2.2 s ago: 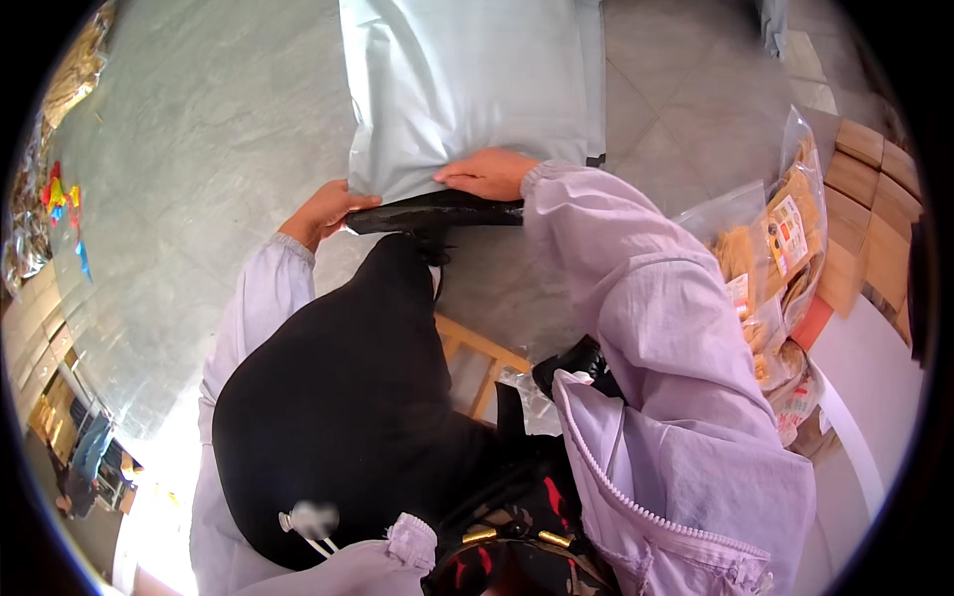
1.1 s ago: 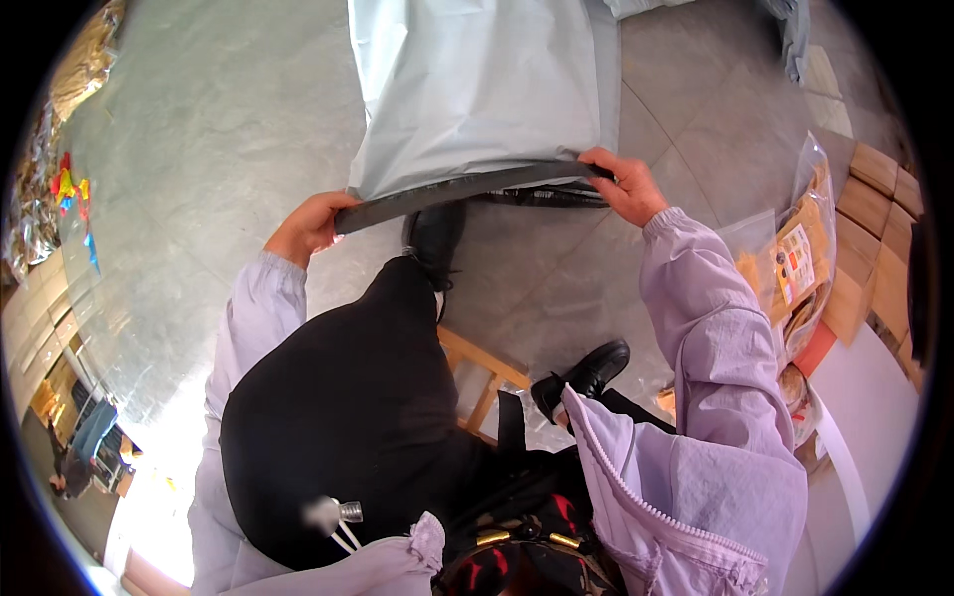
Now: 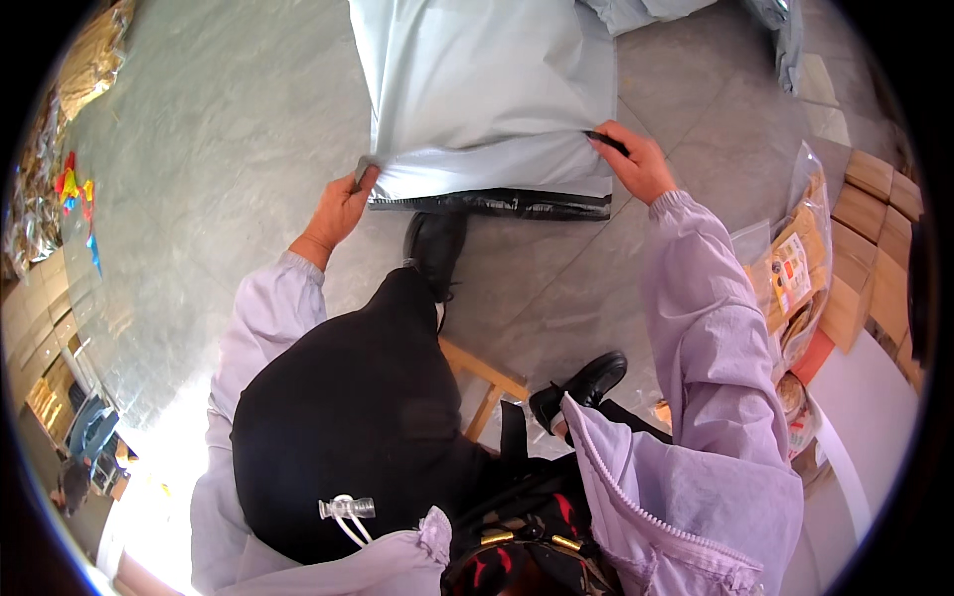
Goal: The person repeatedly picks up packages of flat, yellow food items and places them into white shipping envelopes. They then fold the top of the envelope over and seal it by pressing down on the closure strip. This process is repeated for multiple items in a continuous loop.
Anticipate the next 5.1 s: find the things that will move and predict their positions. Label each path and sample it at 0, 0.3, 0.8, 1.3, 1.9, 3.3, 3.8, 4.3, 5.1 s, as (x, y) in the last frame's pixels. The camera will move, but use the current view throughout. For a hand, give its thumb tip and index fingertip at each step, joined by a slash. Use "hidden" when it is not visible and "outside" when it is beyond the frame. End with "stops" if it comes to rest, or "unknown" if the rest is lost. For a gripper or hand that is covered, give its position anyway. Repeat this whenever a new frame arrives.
white plastic shipping envelope: (477, 82) (476, 73) (468, 77) (469, 74) (462, 68) (466, 59) (470, 67) (420, 23) hidden
left hand: (374, 175)/(374, 182) (385, 156)/(382, 178) (456, 224)/(473, 192) (383, 159)/(363, 127) (428, 178)/(417, 132) (521, 154)/(520, 142) (514, 166)/(522, 154) (379, 139)/(426, 140) unknown
right hand: (597, 142)/(600, 141) (581, 125)/(589, 133) (547, 183)/(554, 155) (531, 144)/(550, 116) (532, 124)/(560, 128) (559, 145)/(551, 137) (513, 159)/(510, 159) (396, 154)/(402, 216) (893, 354)/(891, 306)

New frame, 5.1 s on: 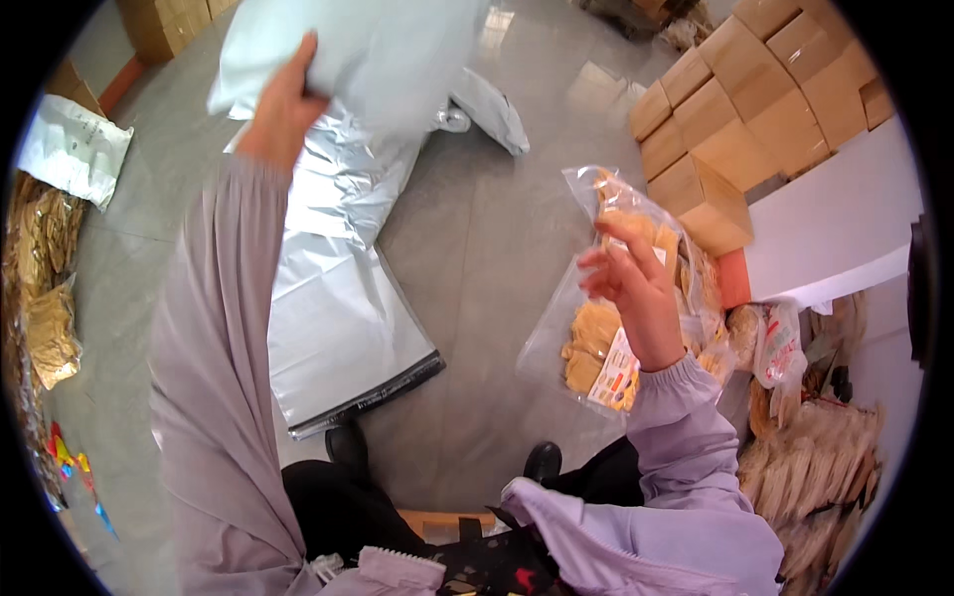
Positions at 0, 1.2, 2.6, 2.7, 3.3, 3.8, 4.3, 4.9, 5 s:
white plastic shipping envelope: (343, 335) (343, 335) (318, 326) (315, 323) (300, 321) (285, 324) (285, 311) (316, 330) (313, 331)
clear package of flat yellow food: (599, 350) (498, 378) (428, 425) (406, 427) (368, 426) (370, 409) (354, 402) (377, 413) (376, 415)
left hand: (335, 85)/(333, 50) (359, 402)/(357, 387) (351, 368)/(350, 367) (346, 359)/(345, 357) (334, 346)/(338, 347) (315, 377)/(317, 356) (283, 381)/(277, 359) (317, 409)/(303, 394) (320, 410)/(308, 397)
right hand: (626, 243)/(603, 223) (506, 357)/(523, 326) (468, 424)/(471, 417) (445, 427)/(448, 416) (363, 406)/(361, 401) (378, 367)/(377, 368) (377, 350)/(369, 354) (420, 369)/(425, 361) (436, 359)/(445, 352)

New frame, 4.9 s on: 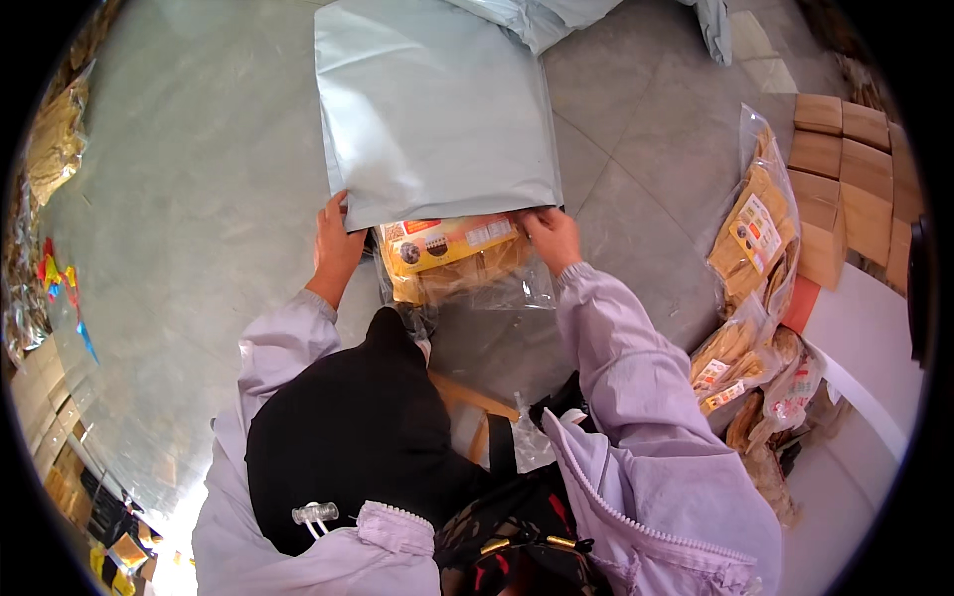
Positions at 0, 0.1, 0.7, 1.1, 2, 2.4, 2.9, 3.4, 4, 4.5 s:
white plastic shipping envelope: (437, 116) (427, 113) (468, 205) (578, 324) (428, 139) (425, 147) (432, 142) (436, 139) (424, 126) (425, 145)
clear package of flat yellow food: (452, 250) (449, 252) (461, 297) hidden hidden hidden hidden hidden hidden hidden
left hand: (359, 219)/(345, 194) (362, 219)/(349, 199) (322, 260)/(328, 236) (72, 284)/(109, 248) (349, 265)/(349, 248) (330, 256)/(323, 245) (453, 262)/(477, 247) (462, 242)/(492, 220) (351, 235)/(328, 200) (356, 251)/(331, 226)
right hand: (520, 209)/(525, 201) (542, 205)/(554, 201) (615, 271)/(607, 251) (877, 357)/(872, 335) (543, 210)/(555, 204) (544, 240)/(540, 242) (498, 263)/(490, 240) (497, 260)/(500, 243) (522, 184)/(517, 176) (554, 211)/(561, 210)

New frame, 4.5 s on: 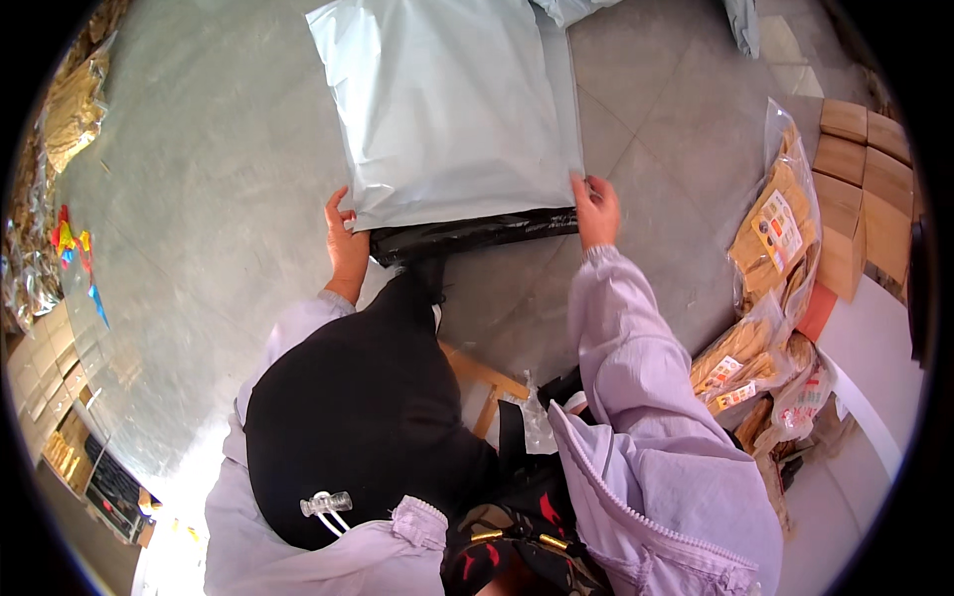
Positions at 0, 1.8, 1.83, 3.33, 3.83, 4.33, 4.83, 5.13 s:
white plastic shipping envelope: (447, 112) (454, 134) (452, 136) (443, 128) (451, 111) (448, 90) (444, 84) (437, 79)
left hand: (372, 215)/(348, 189) (367, 243)/(383, 222) (367, 243)/(383, 222) (355, 236)/(371, 220) (356, 242)/(375, 219) (346, 206)/(350, 197) (349, 163)/(350, 187) (398, 183)/(403, 157)
right hand: (574, 187)/(582, 187) (408, 278)/(404, 271) (422, 279)/(418, 271) (568, 209)/(547, 206) (576, 194)/(573, 187) (586, 157)/(580, 153) (566, 123)/(571, 134) (534, 150)/(536, 130)

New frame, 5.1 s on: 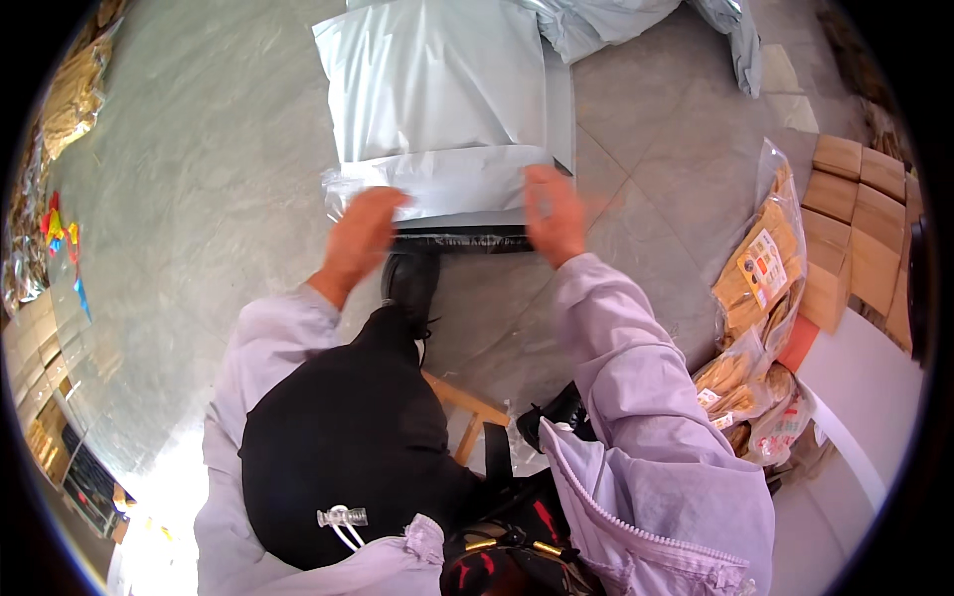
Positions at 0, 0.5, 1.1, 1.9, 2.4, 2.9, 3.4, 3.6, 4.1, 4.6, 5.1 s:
white plastic shipping envelope: (437, 107) (435, 107) (408, 94) hidden hidden hidden hidden hidden hidden hidden hidden
white plastic shipping envelope: (560, 116) (560, 116) (560, 116) (560, 116) (560, 116) (560, 116) (560, 116) (477, 128) (470, 84) (466, 79) (460, 98)
clear package of flat yellow food: (762, 265) (762, 265) (762, 265) (760, 265) (741, 260) (592, 259) (636, 285) (647, 313) (504, 311) (470, 278) (487, 247)
left hand: (391, 214)/(398, 188) (378, 186)/(352, 153) (329, 220)/(373, 199) (488, 94)/(481, 86) (424, 220)/(434, 200) (427, 218)/(435, 203) (440, 214)/(443, 209) (440, 211)/(442, 203) (439, 132)/(432, 127) (422, 133)/(432, 118) (366, 194)/(371, 165)
right hand: (529, 190)/(532, 169) (522, 154)/(548, 138) (508, 88)/(451, 70) (692, 290)/(684, 298) (685, 270)/(684, 275) (640, 291)/(654, 301) (683, 305)/(676, 296) (692, 340)/(687, 324) (555, 286)/(545, 280) (472, 223)/(449, 228) (545, 259)/(548, 244)

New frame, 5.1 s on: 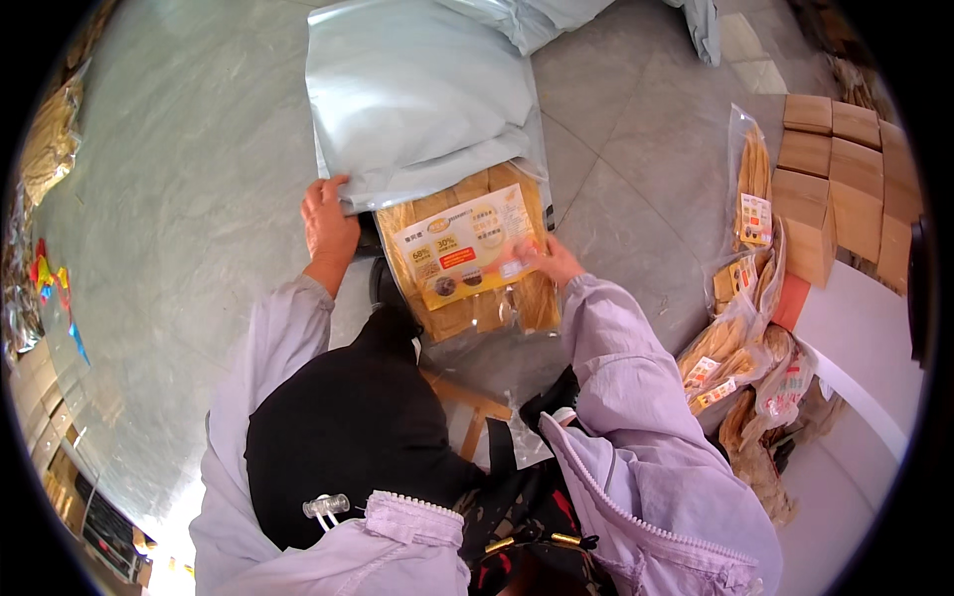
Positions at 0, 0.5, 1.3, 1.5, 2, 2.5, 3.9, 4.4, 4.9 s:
white plastic shipping envelope: (422, 101) (407, 96) (457, 168) (476, 173) (462, 244) (322, 96) (390, 146) (410, 157) (408, 165)
clear package of flat yellow food: (467, 243) (442, 200) (444, 297) (477, 309) (404, 307) (98, 292) hidden hidden hidden
left hand: (344, 205)/(346, 177) (345, 225)/(341, 206) (366, 288)/(364, 275) (343, 258)/(349, 242) (51, 204)/(57, 234) (106, 288)/(125, 261) (305, 261)/(309, 232) (341, 292)/(351, 271) (343, 273)/(349, 259)
right hand: (524, 248)/(526, 233) (480, 178)/(478, 173) (519, 279)/(518, 283) (608, 269)/(608, 294) (883, 332)/(860, 340) (672, 112)/(653, 133) (456, 186)/(456, 165) (539, 212)/(535, 210) (519, 191)/(527, 192)

